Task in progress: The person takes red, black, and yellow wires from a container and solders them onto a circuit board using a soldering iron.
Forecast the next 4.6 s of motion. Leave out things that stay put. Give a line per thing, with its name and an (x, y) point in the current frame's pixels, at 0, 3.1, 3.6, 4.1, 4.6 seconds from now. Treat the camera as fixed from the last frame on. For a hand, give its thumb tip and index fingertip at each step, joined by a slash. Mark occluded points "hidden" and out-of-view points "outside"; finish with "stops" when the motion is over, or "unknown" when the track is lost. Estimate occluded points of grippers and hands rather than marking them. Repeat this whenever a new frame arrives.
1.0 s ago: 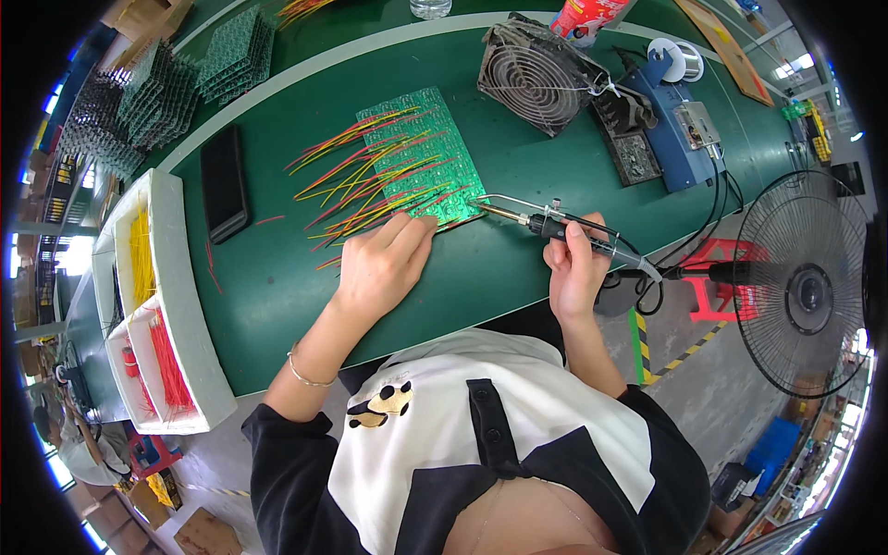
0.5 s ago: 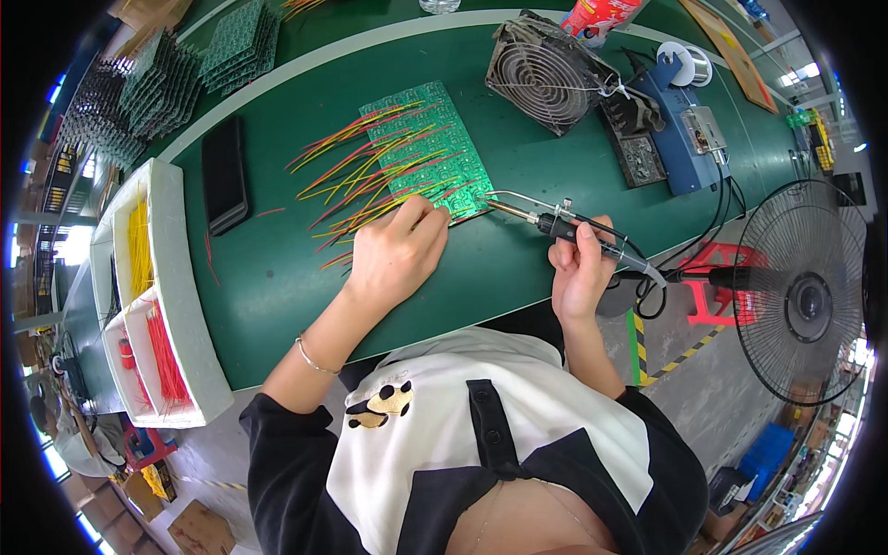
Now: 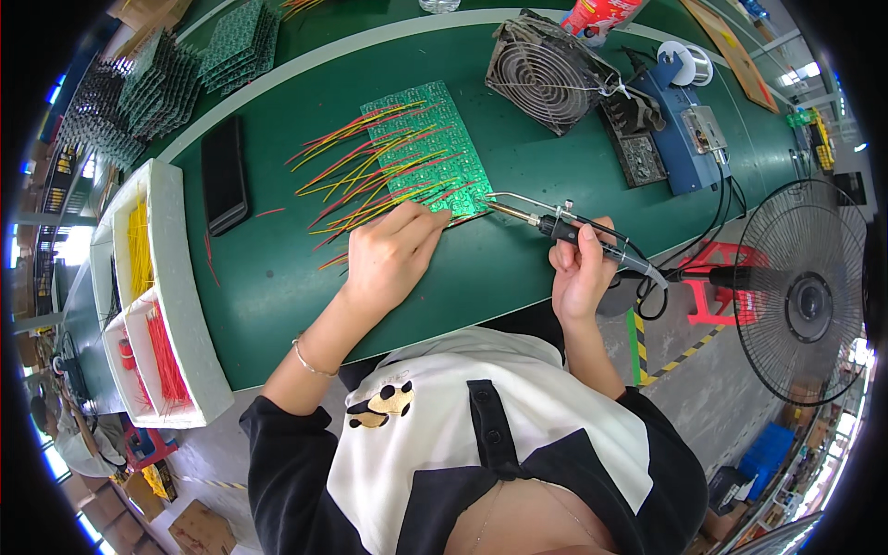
soldering iron with black handle: (566, 230) (561, 228) (563, 230) (571, 211) (586, 195)
right hand: (588, 225)/(580, 235) (579, 220)/(578, 232) (583, 221)/(582, 237) (597, 209)/(589, 214) (606, 195)/(598, 201)

